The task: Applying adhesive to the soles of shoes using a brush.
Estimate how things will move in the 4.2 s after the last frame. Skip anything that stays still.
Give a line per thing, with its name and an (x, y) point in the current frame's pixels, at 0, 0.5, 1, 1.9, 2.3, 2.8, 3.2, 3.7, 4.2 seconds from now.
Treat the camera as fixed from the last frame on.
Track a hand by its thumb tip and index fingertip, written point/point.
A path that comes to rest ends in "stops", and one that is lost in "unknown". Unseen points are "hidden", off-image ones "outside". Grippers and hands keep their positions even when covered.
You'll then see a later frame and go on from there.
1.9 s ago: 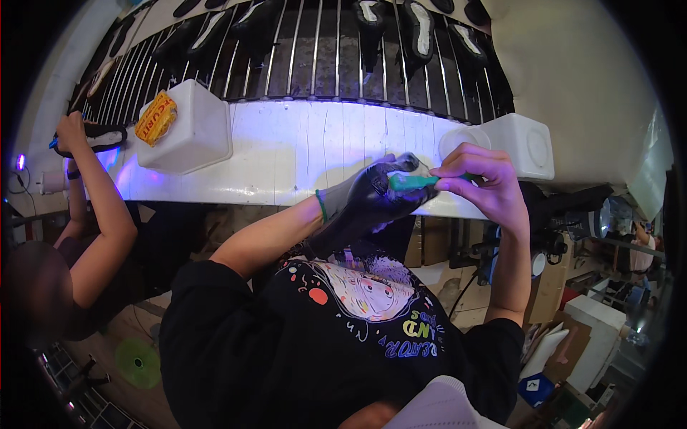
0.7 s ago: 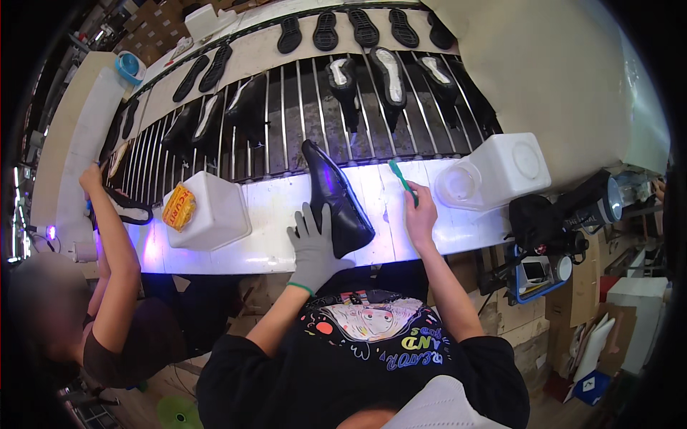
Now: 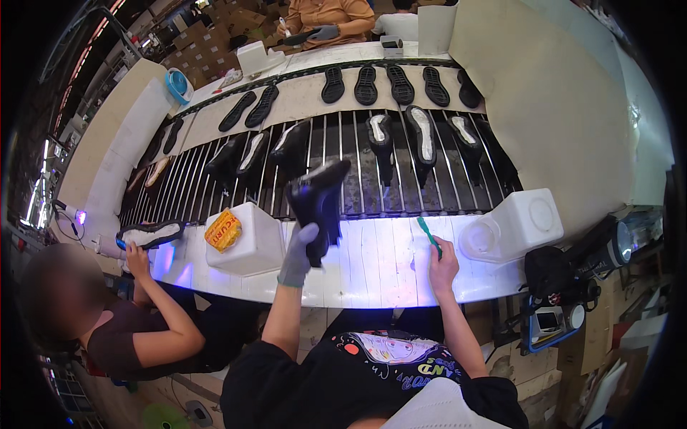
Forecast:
green toothbrush: (430, 237) (432, 238) (448, 245) (441, 242) (443, 238) (484, 245) (488, 253) (482, 245) (487, 238)
black ankle boot: (320, 202) (327, 141) (319, 147) stops
black ankle boot: (421, 142) (421, 142) (421, 142) (423, 141) (388, 180) (376, 235) (385, 222) (373, 285) (404, 290)
left hand: (314, 227)/(326, 207) (338, 157)/(297, 146) (420, 145)/(408, 128) (414, 112)/(416, 111) (349, 142)/(366, 133) (383, 252)/(359, 227) (405, 243)/(387, 225) (394, 301)/(382, 271) (422, 298)/(405, 265)
right hand: (434, 248)/(435, 240) (437, 249)/(438, 241) (450, 260)/(453, 253) (444, 256)/(446, 250) (444, 253)/(447, 246) (485, 260)/(490, 254) (495, 265)/(499, 263) (489, 257)/(489, 256) (487, 250)/(482, 247)

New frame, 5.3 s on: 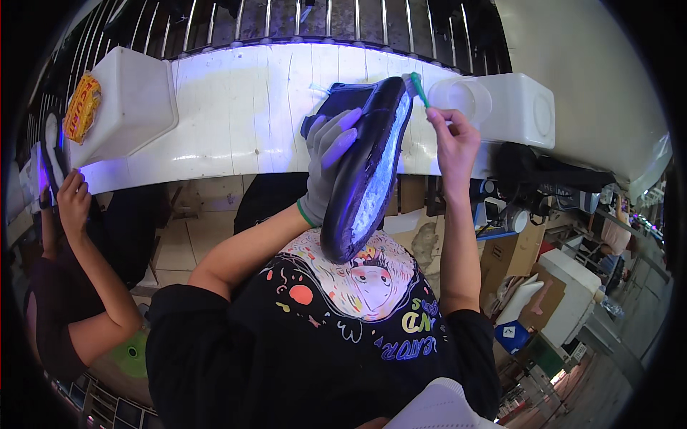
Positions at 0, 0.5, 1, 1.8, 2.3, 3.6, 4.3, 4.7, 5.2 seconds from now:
green toothbrush: (422, 94) (409, 117) (399, 148) (384, 161) (403, 187) (491, 102) (462, 117) (470, 126) (392, 136)
black ankle boot: (363, 166) (363, 168) (362, 166) (360, 157) (370, 159) (372, 87) (339, 154) (354, 162) (357, 167)
left hand: (386, 174)/(348, 129) (384, 169)/(352, 134) (378, 159)/(352, 128) (378, 150)/(351, 106) (384, 184)/(395, 102) (336, 126)/(381, 70) (321, 107)/(358, 124) (341, 115)/(365, 131) (349, 116)/(371, 131)
right hand: (429, 114)/(430, 116) (423, 135)/(423, 139) (414, 167)/(417, 162) (406, 183)/(408, 178) (419, 202)/(428, 191) (497, 123)/(500, 117) (465, 132)/(458, 130) (471, 145)/(462, 137) (406, 148)/(411, 148)

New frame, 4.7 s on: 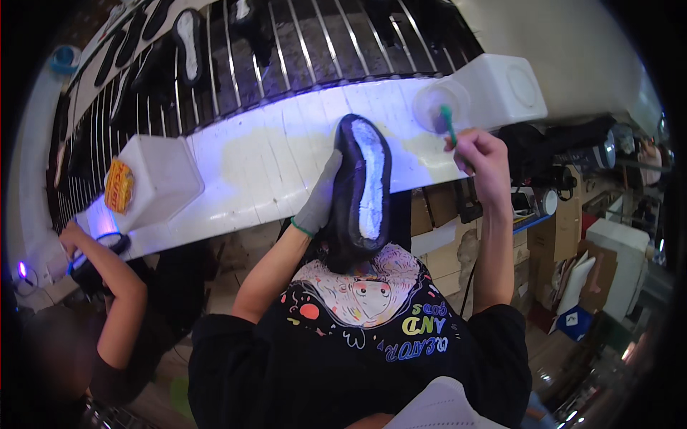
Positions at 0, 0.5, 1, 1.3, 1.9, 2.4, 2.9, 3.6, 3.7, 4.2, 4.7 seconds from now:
green toothbrush: (449, 125) (384, 158) (369, 111) (376, 139) (392, 202) (381, 176) (394, 192) (405, 200) (406, 200) (416, 202) (394, 187)
black ankle boot: (361, 191) (370, 196) (375, 194) (375, 194) (374, 190) (359, 167) (358, 161) (377, 206) (377, 213) (376, 219) (368, 191)
left hand: (337, 153)/(364, 160) (341, 152)/(368, 159) (344, 153)/(368, 163) (345, 153)/(367, 156) (343, 151)/(366, 155) (321, 131)/(347, 137) (324, 121)/(350, 130) (387, 162)/(407, 179) (401, 186)/(411, 194) (407, 213)/(415, 197) (375, 141)/(399, 155)
right hand: (455, 142)/(445, 138) (398, 165)/(404, 163) (380, 118)/(395, 120) (392, 142)/(399, 144) (408, 195)/(412, 192) (403, 180)/(409, 183) (411, 190)/(414, 185) (420, 202)/(424, 189) (420, 203)/(423, 188) (428, 202)/(424, 186) (417, 188)/(417, 176)

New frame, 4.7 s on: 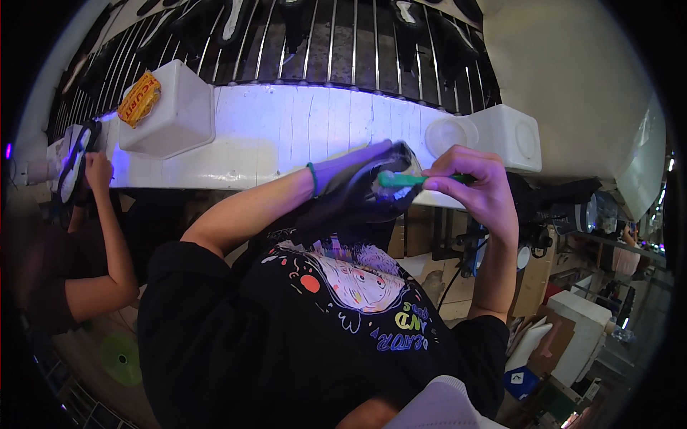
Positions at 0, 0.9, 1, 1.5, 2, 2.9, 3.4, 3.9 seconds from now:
green toothbrush: (407, 180) (516, 79) (519, 80) (518, 75) (521, 47) (516, 48) (518, 53) (510, 42)
black ankle boot: (363, 195) (344, 122) (342, 116) outside outside (324, 31) stops
black ankle boot: (453, 46) (453, 46) (453, 46) (453, 46) (453, 46) (438, 50) (450, 15) (276, 101)
left hand: (391, 146)/(407, 166) (321, 181)/(324, 110) (329, 165)/(319, 100) (351, 22)/(318, 4) (398, 10)/outside (441, 25)/(440, 31) outside (321, 105)/(307, 73)
right hand: (427, 185)/(429, 176) (517, 89)/(518, 93) (518, 90)/(518, 93) (518, 89)/(518, 92) (521, 58)/(523, 62) (516, 59)/(519, 62) (517, 62)/(522, 66) (518, 65)/(523, 63)

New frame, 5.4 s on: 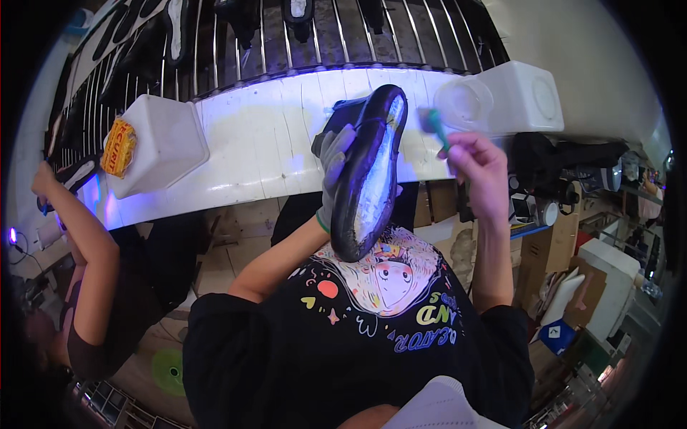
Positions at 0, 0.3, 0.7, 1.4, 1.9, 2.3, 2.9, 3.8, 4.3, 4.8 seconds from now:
green toothbrush: (440, 132) (391, 189) (406, 120) (415, 93) (407, 153) (387, 218) (418, 126) (438, 116) (431, 90) (467, 114)
black ankle boot: (366, 169) (369, 171) (370, 171) (374, 168) (376, 170) (375, 168) (382, 157) (402, 129) (396, 115) (336, 104)
left hand: (389, 189)/(344, 139) (385, 175)/(341, 137) (398, 185)/(346, 156) (399, 183)/(355, 157) (393, 176)/(360, 155) (392, 178)/(357, 152) (397, 162)/(363, 112) (394, 184)/(414, 130) (380, 161)/(420, 111) (312, 100)/(328, 86)
right hand: (455, 147)/(448, 138) (408, 198)/(408, 187) (420, 138)/(422, 140) (428, 108)/(432, 115) (422, 166)/(424, 167) (407, 223)/(413, 215) (432, 156)/(435, 157) (461, 128)/(470, 117) (460, 107)/(465, 98) (480, 134)/(482, 132)

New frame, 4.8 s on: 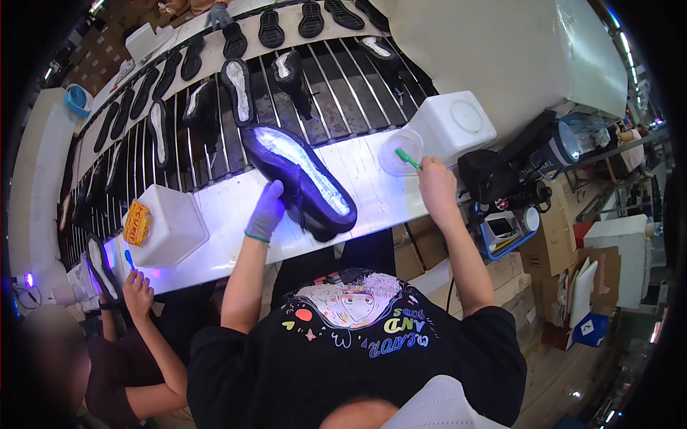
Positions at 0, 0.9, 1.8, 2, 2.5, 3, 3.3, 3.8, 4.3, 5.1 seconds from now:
green toothbrush: (409, 160) (391, 158) (359, 98) (361, 134) (390, 230) (378, 212) (390, 222) (390, 217) (395, 213) (430, 64)
black ankle boot: (302, 182) (342, 197) (353, 198) (350, 201) (340, 195) (336, 191) (343, 203) (354, 239) (346, 242) (320, 194)
left hand: (280, 182)/(293, 168) (309, 164)/(336, 166) (350, 187)/(352, 166) (340, 182)/(348, 168) (323, 171)/(336, 165) (308, 157)/(329, 154) (325, 158)/(347, 164) (366, 196)/(384, 200) (379, 231)/(391, 231) (304, 158)/(315, 159)
right hand: (425, 172)/(426, 170) (408, 166)/(403, 160) (381, 109)/(383, 106) (383, 138)/(384, 132) (404, 216)/(403, 207) (399, 207)/(400, 198) (405, 219)/(404, 210) (405, 217)/(404, 206) (408, 212)/(405, 200) (437, 80)/(434, 83)

